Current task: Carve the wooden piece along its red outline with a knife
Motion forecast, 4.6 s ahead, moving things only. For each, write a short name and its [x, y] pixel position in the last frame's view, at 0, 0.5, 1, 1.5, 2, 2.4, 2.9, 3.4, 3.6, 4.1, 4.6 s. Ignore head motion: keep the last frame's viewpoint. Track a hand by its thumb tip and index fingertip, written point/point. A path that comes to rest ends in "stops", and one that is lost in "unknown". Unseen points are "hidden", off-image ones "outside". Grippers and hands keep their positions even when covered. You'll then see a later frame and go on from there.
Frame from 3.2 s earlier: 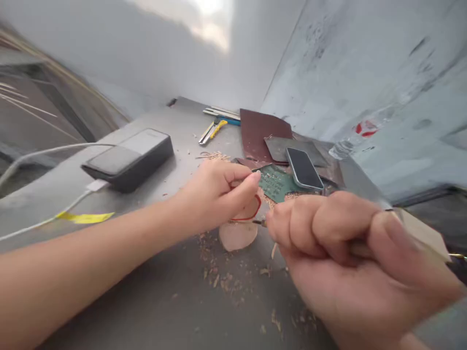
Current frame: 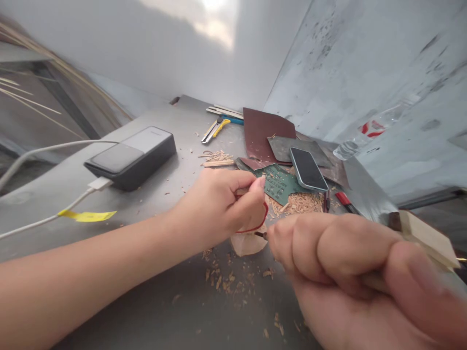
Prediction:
wooden piece with red outline and flower: [252, 216] [252, 221] [253, 220] [250, 216] [250, 213] [255, 217] [244, 211] [244, 204] [242, 205] [244, 204] [249, 190]
wood-handled carving knife: hidden [331, 245] [322, 224] [331, 224] [346, 240] [328, 216] [318, 206] [307, 199] [300, 202] [289, 216] [290, 208]
left hand: [266, 183]/[243, 210] [269, 187]/[244, 215] [267, 184]/[248, 215] [262, 180]/[244, 209] [260, 178]/[245, 206] [263, 181]/[242, 207] [260, 176]/[243, 201] [258, 190]/[257, 189] [257, 197]/[259, 192] [260, 184]/[251, 180] [252, 178]/[260, 171]

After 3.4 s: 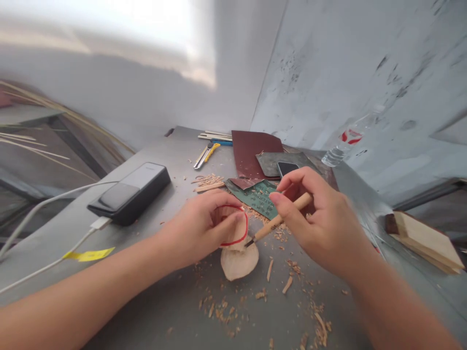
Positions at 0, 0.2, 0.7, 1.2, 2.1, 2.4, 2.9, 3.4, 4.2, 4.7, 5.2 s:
wooden piece with red outline and flower: [231, 227] [230, 227] [231, 226] [233, 213] [235, 224] [236, 229] [231, 227] [226, 223] [211, 217] stops
wood-handled carving knife: [279, 219] [277, 221] [273, 234] [273, 226] [264, 249] [264, 252] [260, 246] [260, 244] [246, 244] [242, 243] [241, 241]
left hand: [242, 212]/[243, 210] [243, 218]/[246, 212] [243, 206]/[238, 200] [233, 203]/[244, 192] [233, 209]/[252, 193] [238, 202]/[251, 191] [239, 197]/[253, 191] [237, 192]/[255, 202] [230, 180]/[237, 212] [226, 183]/[230, 212] [227, 178]/[224, 211]
right hand: [272, 195]/[282, 195] [271, 209]/[278, 204] [266, 238]/[272, 235] [264, 231]/[271, 231] [253, 254]/[260, 257] [252, 258]/[261, 261] [243, 249]/[248, 253] [248, 245]/[235, 242] [236, 238]/[228, 259] [232, 242]/[227, 264] [234, 247]/[226, 260]

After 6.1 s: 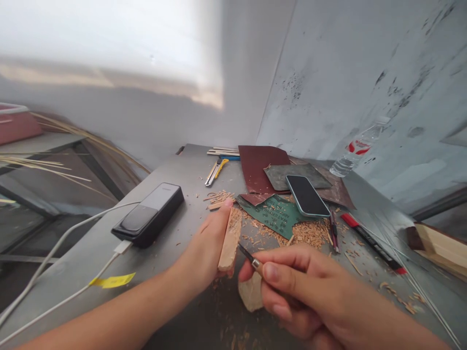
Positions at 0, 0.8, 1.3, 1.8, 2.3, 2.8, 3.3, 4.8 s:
wooden piece with red outline and flower: [231, 239] [231, 240] [231, 236] [229, 242] [231, 245] [241, 234] [238, 229] [248, 241]
wood-handled carving knife: [270, 277] [273, 278] [268, 258] [273, 288] [280, 267] [274, 256] [274, 246] [286, 258]
left hand: [236, 199]/[237, 233] [234, 199]/[238, 232] [234, 195]/[239, 226] [240, 196]/[243, 227] [246, 197]/[248, 227] [240, 198]/[243, 216] [242, 210]/[245, 196] [258, 216]/[260, 215]
right hand: [254, 263]/[255, 295] [257, 261]/[244, 280] [270, 265]/[244, 251] [254, 264]/[234, 291] [266, 262]/[251, 271] [261, 255]/[248, 241] [259, 250]/[247, 239] [271, 265]/[275, 255]

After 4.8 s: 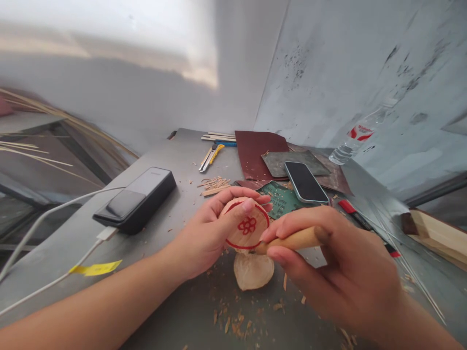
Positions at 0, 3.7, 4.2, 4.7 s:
wooden piece with red outline and flower: [244, 226] [242, 236] [245, 238] [246, 234]
wood-handled carving knife: [286, 242] hidden [281, 267] [274, 282]
left hand: [255, 200]/[258, 198] [248, 193]/[235, 220] [251, 194]/[239, 222] [251, 194]/[240, 220]

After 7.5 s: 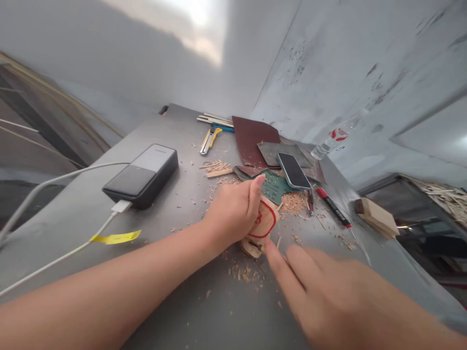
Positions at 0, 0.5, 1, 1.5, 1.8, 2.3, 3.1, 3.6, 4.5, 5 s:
wood-handled carving knife: [276, 259] [284, 252] [293, 279] [291, 248] [289, 237] [280, 240] [280, 240] [278, 241] [286, 257] [287, 249]
left hand: [262, 179]/[249, 206] [262, 180]/[251, 208] [261, 179]/[248, 208] [259, 173]/[242, 201] [262, 174]/[253, 199] [263, 174]/[255, 199] stops
right hand: [303, 269]/[275, 256] [307, 270]/[281, 253] [329, 295]/[281, 266] [317, 260]/[284, 253] [320, 241]/[285, 237] [309, 264]/[276, 245] [305, 267]/[283, 259] [300, 262]/[282, 260] [317, 284]/[277, 251] [335, 282]/[279, 245]

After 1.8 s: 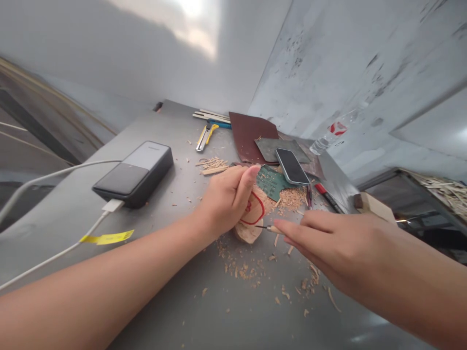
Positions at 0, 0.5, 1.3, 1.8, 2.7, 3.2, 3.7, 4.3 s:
wooden piece with red outline and flower: [252, 208] [253, 210] [255, 211] [256, 212] [256, 210] [258, 210] [262, 212] [258, 211]
wood-handled carving knife: [286, 233] [276, 236] [277, 236] [275, 237] [282, 254] [284, 245] [276, 240] [286, 245]
right hand: [318, 236]/[282, 233] [306, 260]/[272, 241] [303, 263]/[281, 255] [297, 258]/[279, 256] [314, 280]/[273, 247] [333, 277]/[275, 241] [310, 264]/[273, 250] [330, 284]/[274, 243]

